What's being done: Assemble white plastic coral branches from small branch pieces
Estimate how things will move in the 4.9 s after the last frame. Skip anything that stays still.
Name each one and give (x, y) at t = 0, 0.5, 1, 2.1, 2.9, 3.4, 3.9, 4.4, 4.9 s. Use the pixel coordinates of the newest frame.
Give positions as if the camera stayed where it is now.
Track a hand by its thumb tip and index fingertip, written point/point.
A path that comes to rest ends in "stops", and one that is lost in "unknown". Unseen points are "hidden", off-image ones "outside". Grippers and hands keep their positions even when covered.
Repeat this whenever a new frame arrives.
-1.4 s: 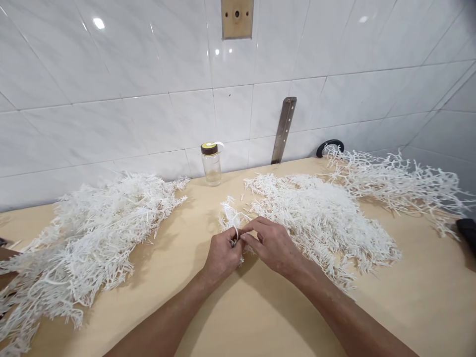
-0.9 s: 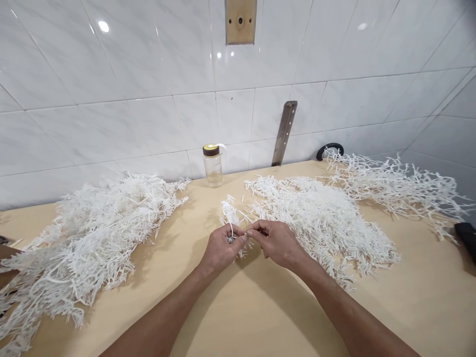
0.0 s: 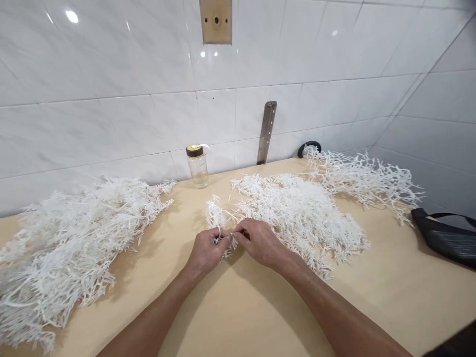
left hand: (232, 237)/(231, 244) (230, 235)/(229, 242) (231, 236)/(230, 243) (231, 237)/(233, 243) (229, 234)/(228, 242) (229, 235)/(230, 241) (225, 230)/(222, 237) (223, 224)/(223, 234) (225, 223)/(225, 232)
right hand: (238, 233)/(237, 239) (250, 221)/(250, 224) (267, 208)/(265, 206) (238, 233)/(236, 239) (249, 217)/(248, 216) (235, 236)/(235, 241) (234, 238)/(234, 248) (250, 218)/(250, 219) (234, 229)/(235, 236)

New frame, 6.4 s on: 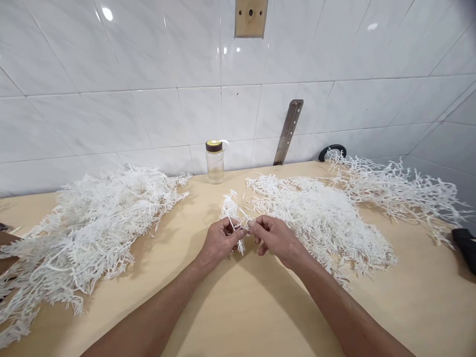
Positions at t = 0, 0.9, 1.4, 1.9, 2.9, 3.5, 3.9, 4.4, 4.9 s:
left hand: (249, 230)/(240, 232) (250, 233)/(247, 230) (247, 237)/(245, 230) (244, 225)/(243, 235) (246, 222)/(238, 236) (244, 225)/(244, 225) (242, 221)/(242, 226) (243, 222)/(237, 229) (246, 225)/(241, 230)
right hand: (249, 222)/(253, 234) (258, 219)/(258, 223) (256, 219)/(255, 221) (255, 220)/(255, 222) (248, 230)/(243, 226) (252, 228)/(250, 231) (251, 231)/(249, 235) (253, 231)/(251, 232) (252, 225)/(249, 226)

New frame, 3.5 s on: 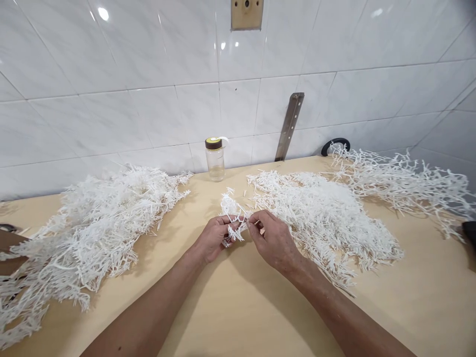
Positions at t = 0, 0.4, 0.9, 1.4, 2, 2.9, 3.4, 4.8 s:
left hand: (244, 222)/(245, 222) (242, 218)/(243, 223) (243, 219)/(238, 226) (247, 222)/(242, 227) (247, 225)/(244, 228) (247, 226)/(246, 230) (246, 231)/(244, 237) (244, 227)/(244, 233)
right hand: (253, 224)/(251, 227) (252, 227)/(250, 231) (254, 227)/(252, 229) (253, 222)/(250, 222) (254, 227)/(251, 230) (251, 225)/(249, 228) (255, 227)/(252, 232) (266, 214)/(262, 214)

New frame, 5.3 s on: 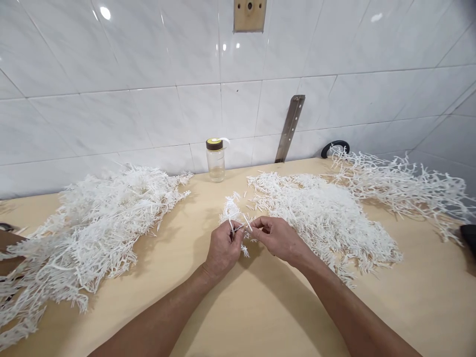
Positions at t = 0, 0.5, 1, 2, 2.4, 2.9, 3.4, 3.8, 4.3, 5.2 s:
left hand: (244, 228)/(244, 234) (245, 229)/(245, 235) (243, 233)/(246, 240) (245, 228)/(243, 236) (245, 228)/(244, 237) (245, 229)/(242, 239) (243, 229)/(239, 238) (244, 226)/(244, 230) (243, 222)/(240, 230) (244, 223)/(244, 224)
right hand: (252, 230)/(250, 234) (253, 231)/(250, 233) (255, 231)/(254, 237) (255, 228)/(254, 228) (251, 230)/(250, 237) (255, 230)/(254, 236) (265, 221)/(266, 225) (287, 202)/(288, 201) (247, 231)/(248, 237) (245, 238)/(246, 239)

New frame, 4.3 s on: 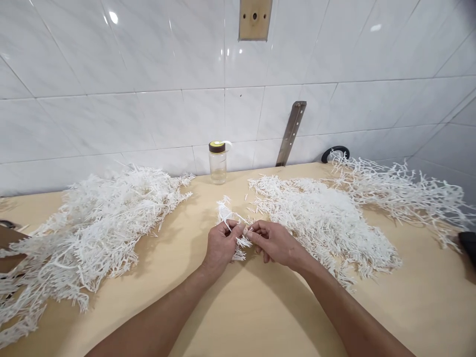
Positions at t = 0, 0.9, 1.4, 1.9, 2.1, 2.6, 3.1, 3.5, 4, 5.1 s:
left hand: (245, 224)/(242, 233) (246, 225)/(246, 226) (248, 226)/(251, 233) (243, 219)/(243, 229) (244, 219)/(246, 230) (253, 237)/(249, 231) (252, 225)/(244, 235) (250, 224)/(243, 235) (252, 231)/(247, 240) (252, 232)/(246, 240)
right hand: (249, 233)/(250, 239) (247, 240)/(248, 241) (247, 235)/(250, 240) (253, 227)/(252, 226) (252, 225)/(251, 227) (252, 224)/(251, 226) (250, 222)/(251, 225) (249, 233)/(248, 229) (252, 232)/(250, 236) (256, 231)/(253, 235)

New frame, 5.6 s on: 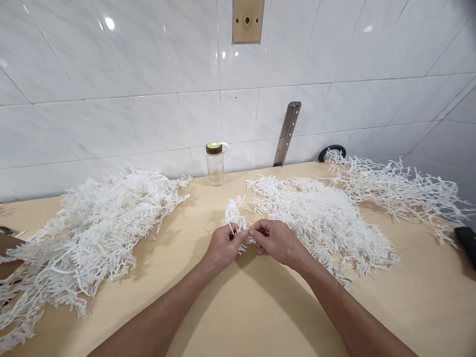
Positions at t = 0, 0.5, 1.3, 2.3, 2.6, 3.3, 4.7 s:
left hand: (250, 230)/(243, 242) (252, 232)/(246, 242) (246, 227)/(244, 239) (238, 230)/(234, 239) (239, 226)/(232, 239) (242, 225)/(238, 237) (243, 222)/(238, 235)
right hand: (252, 233)/(251, 238) (262, 223)/(259, 229) (252, 232)/(249, 236) (254, 231)/(253, 238) (272, 217)/(273, 219) (247, 233)/(248, 242) (243, 231)/(245, 235)

